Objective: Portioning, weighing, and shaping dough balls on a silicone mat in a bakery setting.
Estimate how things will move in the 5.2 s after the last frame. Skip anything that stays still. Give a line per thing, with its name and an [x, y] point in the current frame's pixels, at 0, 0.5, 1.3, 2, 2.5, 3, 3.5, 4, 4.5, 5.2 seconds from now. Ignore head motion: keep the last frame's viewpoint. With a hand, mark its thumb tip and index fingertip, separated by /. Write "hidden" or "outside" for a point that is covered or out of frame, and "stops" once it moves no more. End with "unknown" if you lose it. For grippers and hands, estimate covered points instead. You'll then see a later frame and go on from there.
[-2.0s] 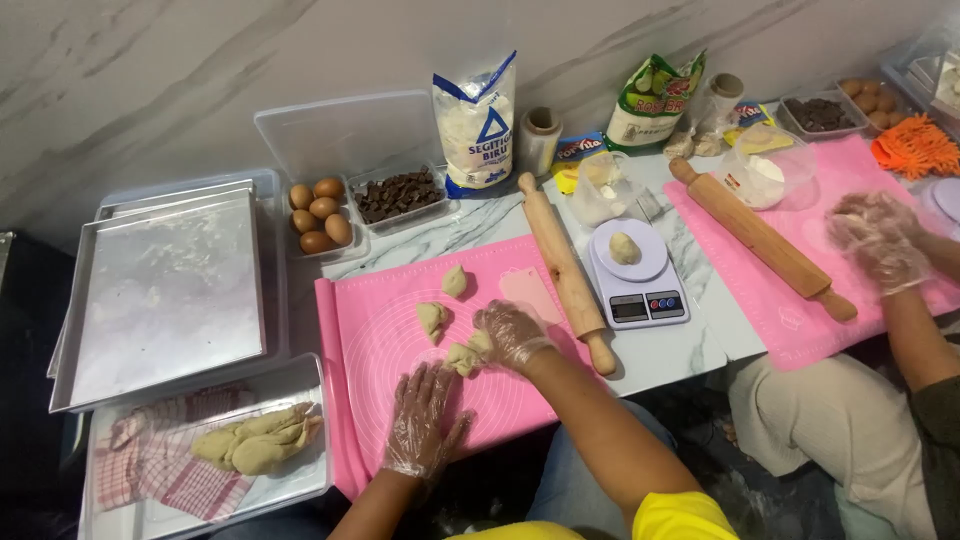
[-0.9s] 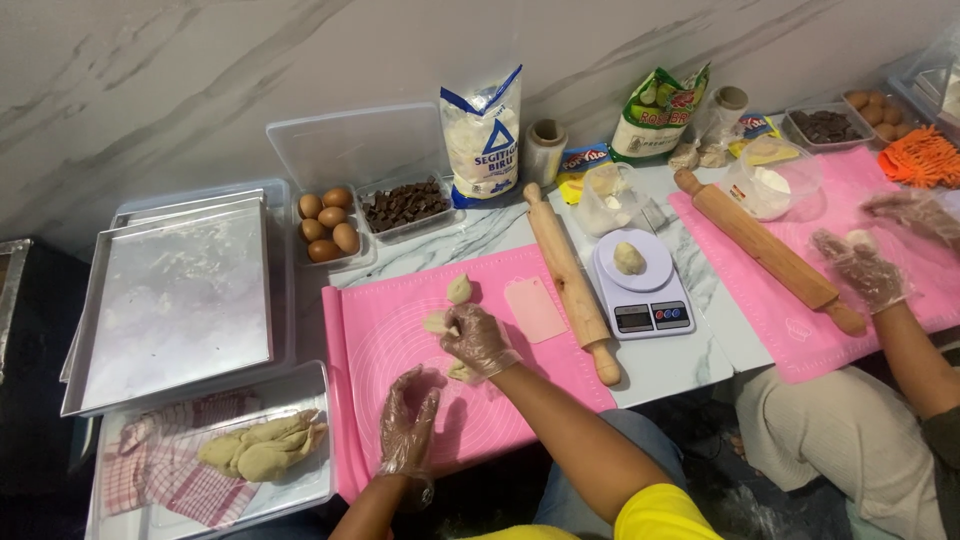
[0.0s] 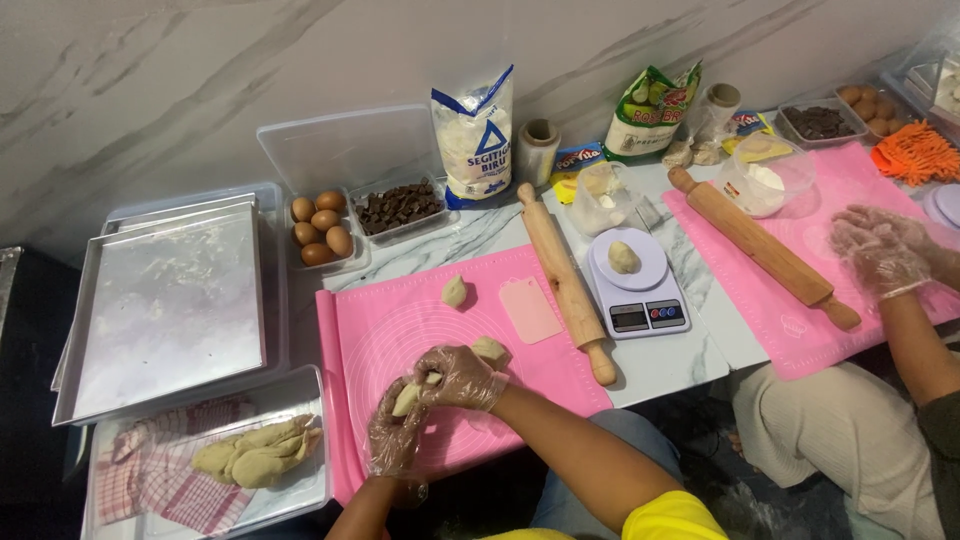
left hand: [422, 401]/[407, 379] [421, 397]/[419, 385] [423, 402]/[418, 383] [418, 407]/[416, 393] stops
right hand: [419, 391]/[416, 381] [454, 332]/[449, 334] [426, 396]/[420, 389] [434, 370]/[438, 378] [644, 236]/[656, 242] [601, 250]/[621, 239] [612, 256]/[617, 237] [747, 251]/[737, 246] [735, 243]/[723, 243] [630, 259]/[635, 252]

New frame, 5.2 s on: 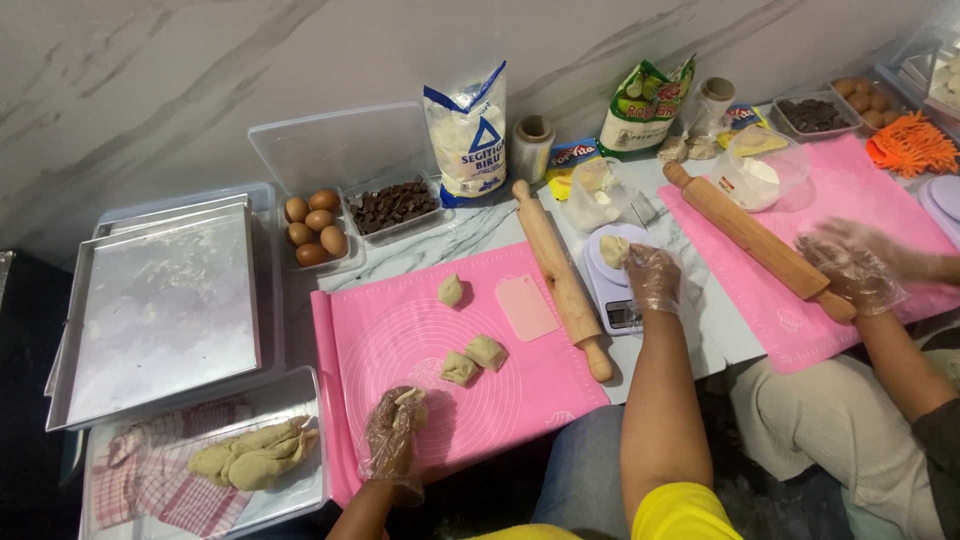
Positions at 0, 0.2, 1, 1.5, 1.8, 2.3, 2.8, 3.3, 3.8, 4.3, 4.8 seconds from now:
left hand: [409, 398]/[420, 393] [408, 399]/[419, 394] [407, 400]/[420, 395] [408, 399]/[419, 393] [409, 398]/[420, 392] [409, 397]/[422, 393] [413, 397]/[421, 392] [411, 398]/[417, 385] [410, 398]/[419, 385] [427, 450]/[419, 392] [409, 396]/[419, 385]
right hand: [625, 255]/[630, 248] [616, 253]/[625, 245] [616, 257]/[617, 259] [622, 255]/[621, 266] [623, 254]/[626, 263] [699, 228]/[708, 222] [718, 217]/[719, 220] [653, 258]/[651, 248] [622, 244]/[627, 243] [627, 253]/[626, 250] [651, 283]/[631, 251]

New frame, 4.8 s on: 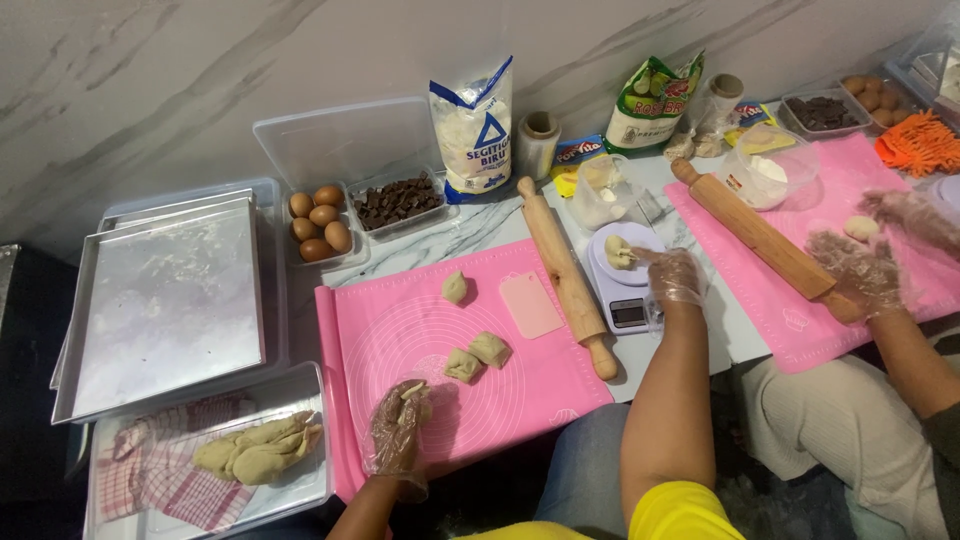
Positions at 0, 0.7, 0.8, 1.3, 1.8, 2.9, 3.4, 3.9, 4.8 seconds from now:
right hand: [658, 282]/[638, 250] [701, 235]/[707, 233] [701, 234]/[706, 233] [645, 254]/[640, 250] [628, 252]/[621, 246] [626, 256]/[617, 257] [654, 260]/[648, 252] [657, 270]/[657, 262] [662, 273]/[660, 271]

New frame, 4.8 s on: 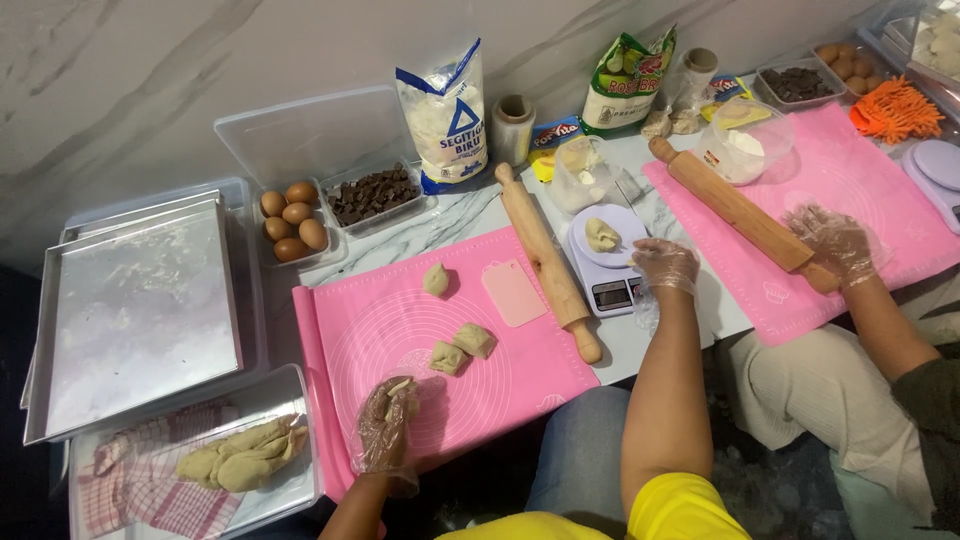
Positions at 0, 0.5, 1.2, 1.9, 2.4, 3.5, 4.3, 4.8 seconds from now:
pale dough piece: [401, 395] [399, 391] [390, 395] [380, 399] [380, 396] hidden [409, 335] [391, 362]
left hand: [400, 390]/[409, 379] [398, 390]/[405, 377] [365, 385]/[404, 367] [364, 382]/[382, 383] [355, 375]/[370, 347] [331, 391]/[350, 346] [359, 383]/[363, 352] [401, 388]/[374, 361]
right hand: [642, 254]/[640, 252] [566, 228]/[551, 221] [379, 398]/[367, 381] [379, 413]/[374, 375] [380, 389]/[374, 376] [441, 311]/[430, 317] [404, 349]/[393, 309] [615, 221]/[638, 201]

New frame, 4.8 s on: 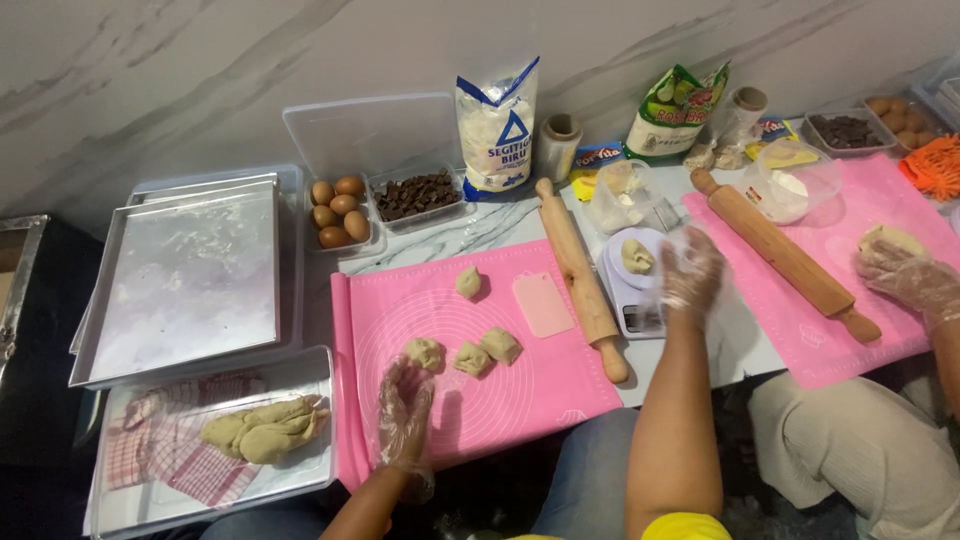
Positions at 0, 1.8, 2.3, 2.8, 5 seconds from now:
rounded pale dough ball: [636, 256] [461, 362] hidden hidden [418, 425]
left hand: [430, 385]/[406, 356] [409, 410]/[403, 371] [392, 451]/[395, 450] [382, 401]/[449, 387] [404, 441]/[414, 420]
right hand: [657, 247]/[682, 229] [454, 360]/[444, 370] [440, 467]/[453, 422] [445, 395]/[435, 401] [385, 441]/[379, 408]

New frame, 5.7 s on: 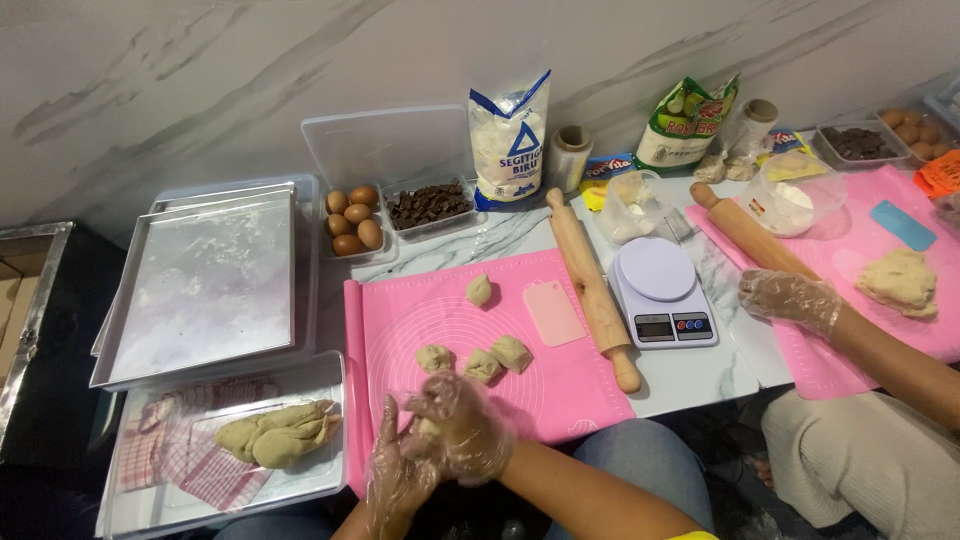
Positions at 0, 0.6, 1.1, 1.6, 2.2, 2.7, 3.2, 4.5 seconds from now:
rounded pale dough ball: [427, 429] [414, 440] [402, 450] [406, 446] [410, 441] [411, 437] [413, 432] hidden
left hand: [380, 425]/[434, 400] [428, 428]/[441, 410] [392, 441]/[385, 398] [412, 440]/[434, 457] [432, 409]/[442, 421] [435, 388]/[454, 397] [401, 408]/[391, 405] [382, 461]/[377, 450]
right hand: [472, 398]/[403, 404] [403, 459]/[402, 446] [461, 390]/[476, 371] [405, 478]/[405, 473] [400, 450]/[392, 422] [454, 485]/[448, 449] [453, 447]/[445, 409] [469, 460]/[473, 413]

